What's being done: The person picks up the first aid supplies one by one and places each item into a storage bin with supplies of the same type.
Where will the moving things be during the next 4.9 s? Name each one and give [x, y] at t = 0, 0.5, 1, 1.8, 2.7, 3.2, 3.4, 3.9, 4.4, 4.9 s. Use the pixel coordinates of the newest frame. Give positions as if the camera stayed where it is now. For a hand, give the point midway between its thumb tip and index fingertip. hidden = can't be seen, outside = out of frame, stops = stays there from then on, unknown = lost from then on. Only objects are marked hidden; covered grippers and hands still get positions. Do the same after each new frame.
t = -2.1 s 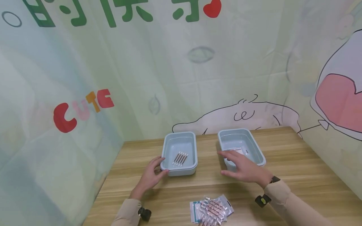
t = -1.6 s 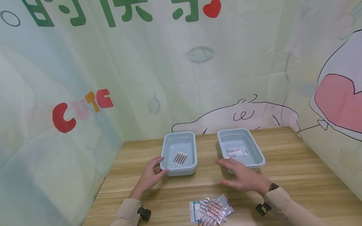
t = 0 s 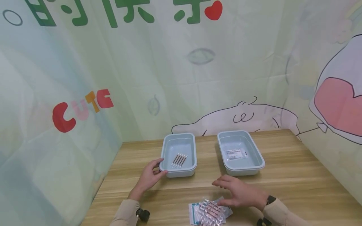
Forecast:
right hand: [208, 192] [208, 194] [208, 194] [209, 197] [209, 203] [209, 205] [210, 208] [211, 209] [210, 207] [211, 203]

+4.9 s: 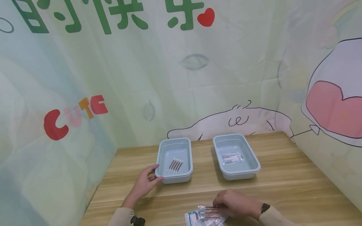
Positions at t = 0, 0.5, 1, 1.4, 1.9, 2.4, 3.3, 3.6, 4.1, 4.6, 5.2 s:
clear pack of brown cotton swabs: [211, 212] [211, 210] [210, 206] [209, 204] [208, 202] [207, 197] [203, 188] [201, 185] [198, 182] [196, 179] [194, 172]
right hand: [208, 208] [208, 206] [208, 205] [207, 202] [205, 199] [204, 195] [201, 188] [200, 185] [196, 182] [194, 180] [193, 174]

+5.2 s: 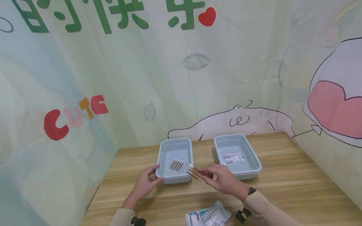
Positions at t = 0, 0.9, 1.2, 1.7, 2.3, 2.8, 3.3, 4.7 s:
clear pack of brown cotton swabs: [195, 173] [193, 164] [190, 163] [186, 162] [185, 161] [184, 160] [183, 159] [183, 156]
right hand: [194, 175] [190, 166] [188, 165] [184, 164] [182, 163] [181, 162] [181, 161] [180, 158]

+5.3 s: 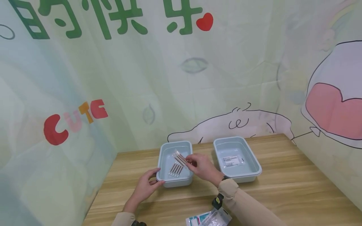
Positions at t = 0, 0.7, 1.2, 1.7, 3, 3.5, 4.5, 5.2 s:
clear pack of brown cotton swabs: [182, 159] [178, 161] [176, 165] stops
right hand: [178, 161] [176, 160] [177, 161] [179, 161] [188, 168] [190, 172] [196, 184] [197, 192]

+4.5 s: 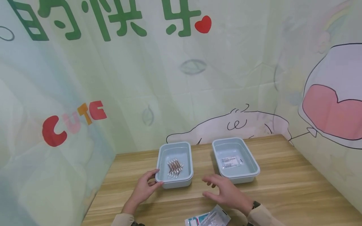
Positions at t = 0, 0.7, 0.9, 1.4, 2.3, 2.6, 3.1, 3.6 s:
right hand: [195, 184] [196, 192] [197, 195] [196, 201] [196, 209] [198, 218] outside outside

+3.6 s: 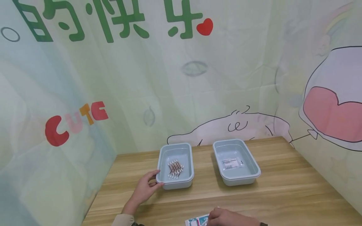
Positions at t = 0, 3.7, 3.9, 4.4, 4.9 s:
right hand: outside outside outside outside [192, 213]

